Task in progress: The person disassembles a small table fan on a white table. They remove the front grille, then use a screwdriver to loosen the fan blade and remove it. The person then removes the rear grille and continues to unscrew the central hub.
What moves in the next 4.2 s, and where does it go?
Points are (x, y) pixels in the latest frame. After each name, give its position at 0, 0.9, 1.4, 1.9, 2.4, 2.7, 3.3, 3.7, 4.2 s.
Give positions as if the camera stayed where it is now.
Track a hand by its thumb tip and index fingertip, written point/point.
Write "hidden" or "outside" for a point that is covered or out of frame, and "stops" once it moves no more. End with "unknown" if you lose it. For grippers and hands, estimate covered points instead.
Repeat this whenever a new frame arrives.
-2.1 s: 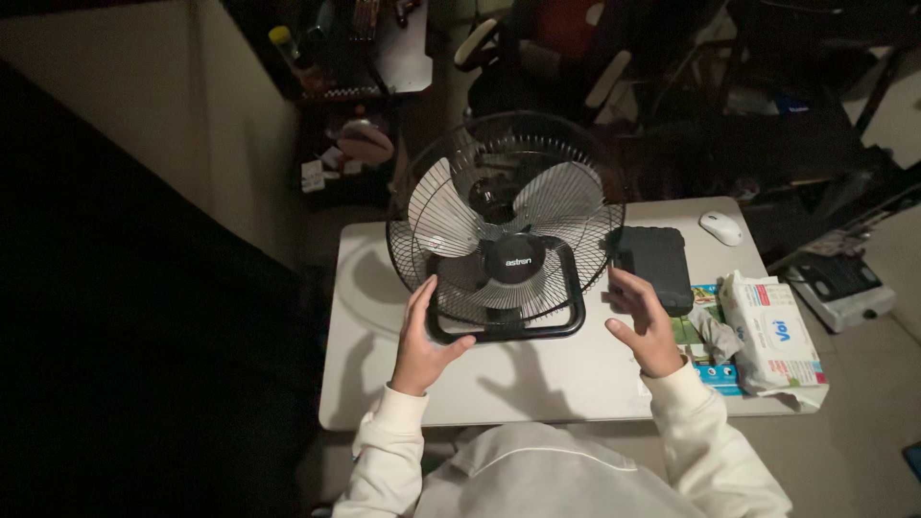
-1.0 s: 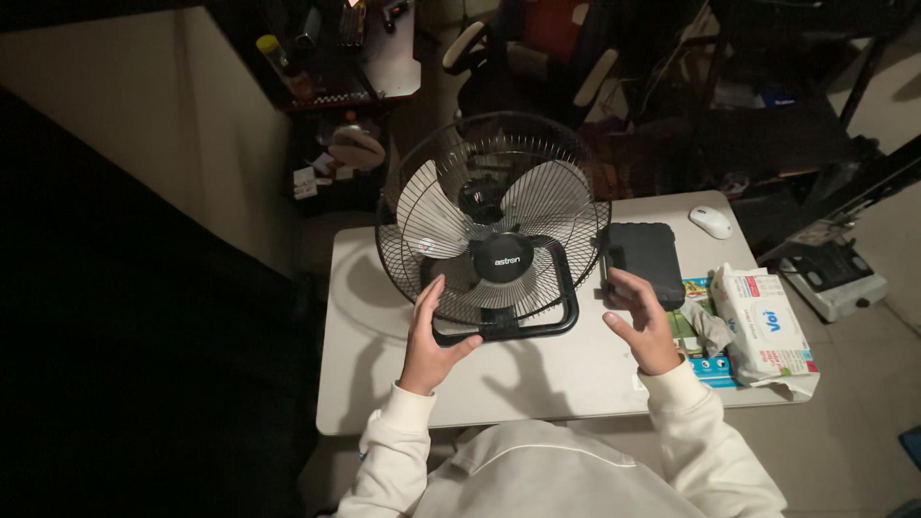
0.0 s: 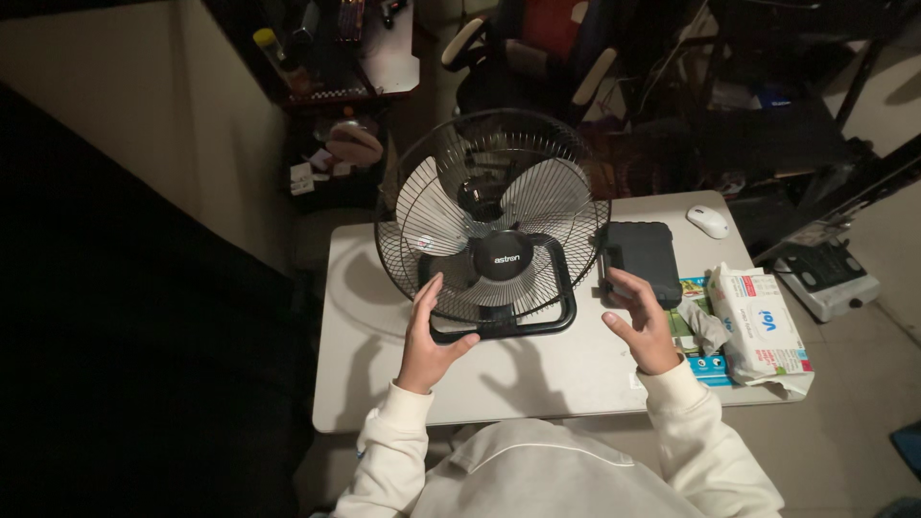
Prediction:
left hand: (477, 337)/(440, 278) (474, 335)/(435, 276) (467, 334)/(426, 277) (465, 331)/(423, 276) (462, 328)/(419, 274) (460, 328)/(416, 275) (461, 328)/(418, 274) stops

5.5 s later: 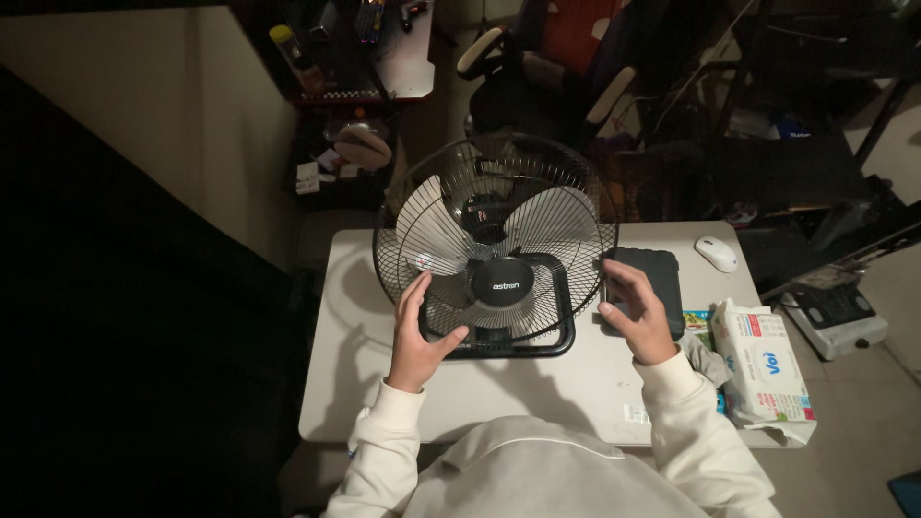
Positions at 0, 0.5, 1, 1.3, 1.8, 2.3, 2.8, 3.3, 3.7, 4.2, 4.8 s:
black table fan with wire grille: (497, 245) (497, 245) (497, 245) (497, 245) (497, 245) (486, 245) (483, 257) (492, 262) (548, 258) stops
small black grille clip: hidden hidden hidden hidden hidden hidden (380, 233) (423, 273) (624, 348) (665, 412) hidden
left hand: (466, 328)/(427, 275) (465, 327)/(426, 275) (465, 325)/(426, 274) (460, 330)/(422, 280) (439, 286)/(377, 250) (400, 255)/(368, 230) (378, 239)/(378, 236) (429, 283)/(422, 280) (603, 373)/(611, 350) (637, 396)/(640, 363) (614, 345)/(611, 307)
right hand: (601, 307)/(607, 267) (599, 305)/(604, 267) (595, 304)/(600, 267) (602, 295)/(608, 264) (629, 228)/(655, 189) (601, 254)/(628, 216) (510, 249)/(521, 203) (448, 288)/(427, 259) (632, 355)/(641, 344) (663, 410)/(667, 406) (626, 350)/(628, 333)

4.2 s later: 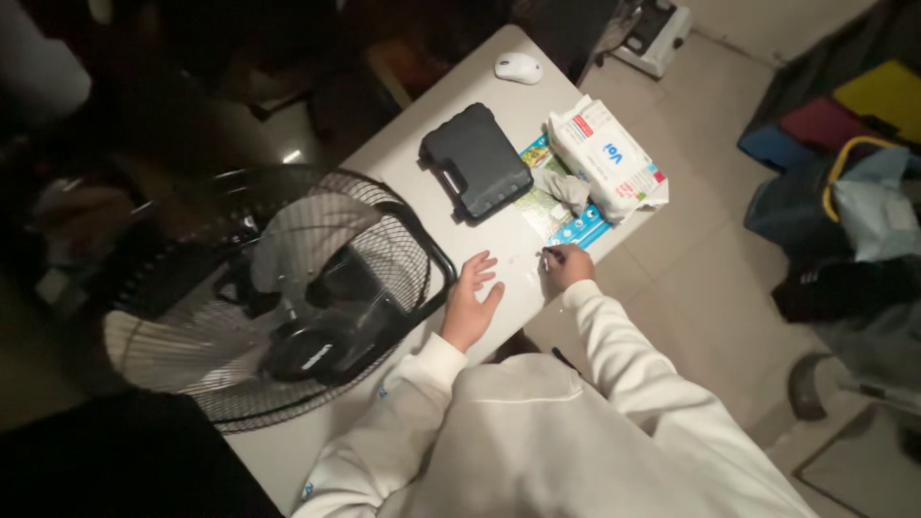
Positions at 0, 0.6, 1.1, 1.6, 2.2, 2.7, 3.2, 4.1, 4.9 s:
black table fan with wire grille: (273, 298) (273, 298) (273, 298) (198, 371) (180, 384) (179, 381) (181, 378) (175, 381) (189, 358)
left hand: (500, 288)/(486, 255) (439, 278)/(411, 244) (326, 268)/(300, 237) (317, 241)/(305, 232) (320, 241)/(302, 238) (322, 242)/(303, 241) (323, 245)/(303, 239) (319, 249)/(297, 243) (280, 276)/(263, 247)
right hand: (545, 254)/(547, 246) (476, 239)/(468, 222) (352, 224)/(341, 207) (363, 249)/(354, 231) (353, 261)/(348, 244) (359, 264)/(358, 241) (360, 261)/(354, 244) (355, 262)/(355, 245) (369, 251)/(350, 225)

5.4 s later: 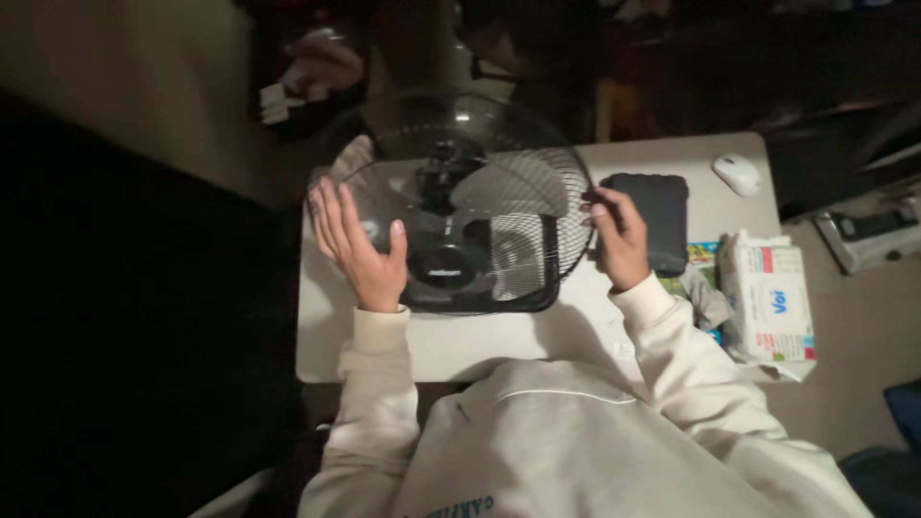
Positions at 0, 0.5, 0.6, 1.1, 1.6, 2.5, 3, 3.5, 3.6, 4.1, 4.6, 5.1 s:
black table fan with wire grille: (452, 204) (457, 208) (458, 210) (471, 204) (469, 201) (461, 200) (462, 206) (454, 198) (455, 198) (463, 198) (472, 199) (458, 202)
left hand: (399, 218)/(341, 184) (338, 254)/(312, 232) (329, 259)/(317, 238) (364, 291)/(374, 281) (370, 287)/(397, 284) (368, 284)/(397, 273) (475, 301)/(490, 296) (507, 312)/(505, 303) (507, 311)/(504, 303) (512, 312)/(507, 302) (502, 316)/(498, 301) (362, 286)/(365, 268)
right hand: (597, 209)/(593, 193) (609, 198)/(609, 183) (607, 200)/(612, 177) (580, 214)/(599, 178) (572, 217)/(598, 179) (575, 211)/(608, 179) (572, 284)/(556, 278) (540, 298)/(529, 301) (539, 297)/(527, 300) (535, 297)/(525, 299) (565, 286)/(558, 273) (567, 269)/(595, 242)

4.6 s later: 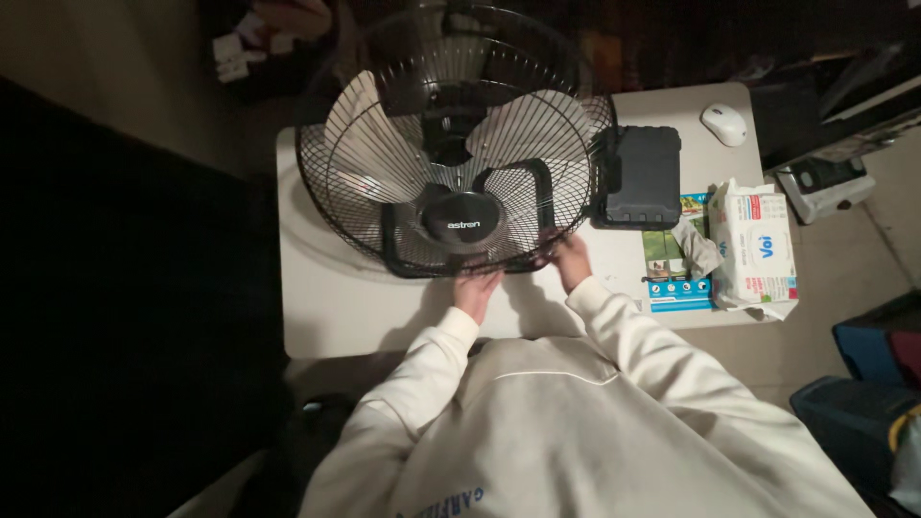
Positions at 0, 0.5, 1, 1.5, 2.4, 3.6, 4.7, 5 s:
black table fan with wire grille: (455, 150) (442, 150) (436, 148) (437, 147) (439, 139) (445, 138) (433, 186) (438, 190)
left hand: (489, 270)/(485, 256) (342, 246)/(343, 229) (344, 242)/(331, 226) (353, 236)/(332, 221) (347, 237)/(346, 228) (354, 237)/(352, 227) (417, 187)/(380, 144) (459, 180)/(446, 158)
right hand: (553, 235)/(545, 224) (560, 214)/(588, 184) (537, 210)/(559, 194) (538, 206)/(557, 194) (558, 216)/(569, 202) (367, 253)/(353, 241) (541, 125)/(540, 122) (560, 124)/(551, 120)

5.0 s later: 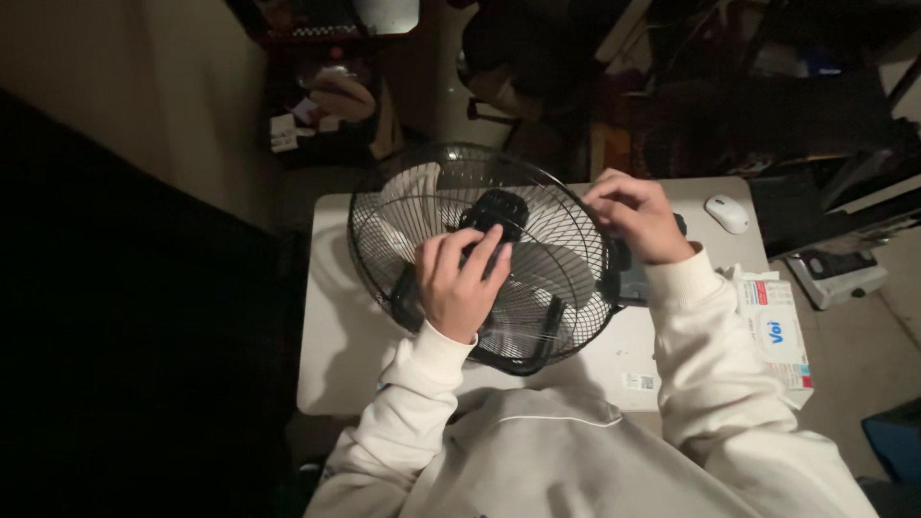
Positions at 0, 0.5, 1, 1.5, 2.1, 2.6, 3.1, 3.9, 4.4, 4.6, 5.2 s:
black table fan with wire grille: (482, 256) (482, 254) (481, 254) (485, 250) (485, 247) (485, 250) (481, 252) (482, 245) (488, 223) stops
left hand: (503, 249)/(495, 230) (498, 236)/(489, 224) (496, 236)/(489, 236) (502, 228)/(493, 227) (510, 244)/(504, 234) (507, 242)/(495, 241) (499, 235)/(492, 238) (453, 242)/(447, 240) (374, 297)/(375, 284) (389, 302)/(387, 289) (389, 295)/(387, 287)
right hand: (592, 206)/(585, 202) (575, 201)/(565, 197) (569, 202)/(566, 189) (578, 200)/(571, 189) (592, 211)/(584, 200) (584, 216)/(584, 208) (582, 213)/(575, 208) (590, 212)/(584, 193) (569, 233)/(584, 159) (576, 219)/(590, 151) (613, 234)/(623, 218)

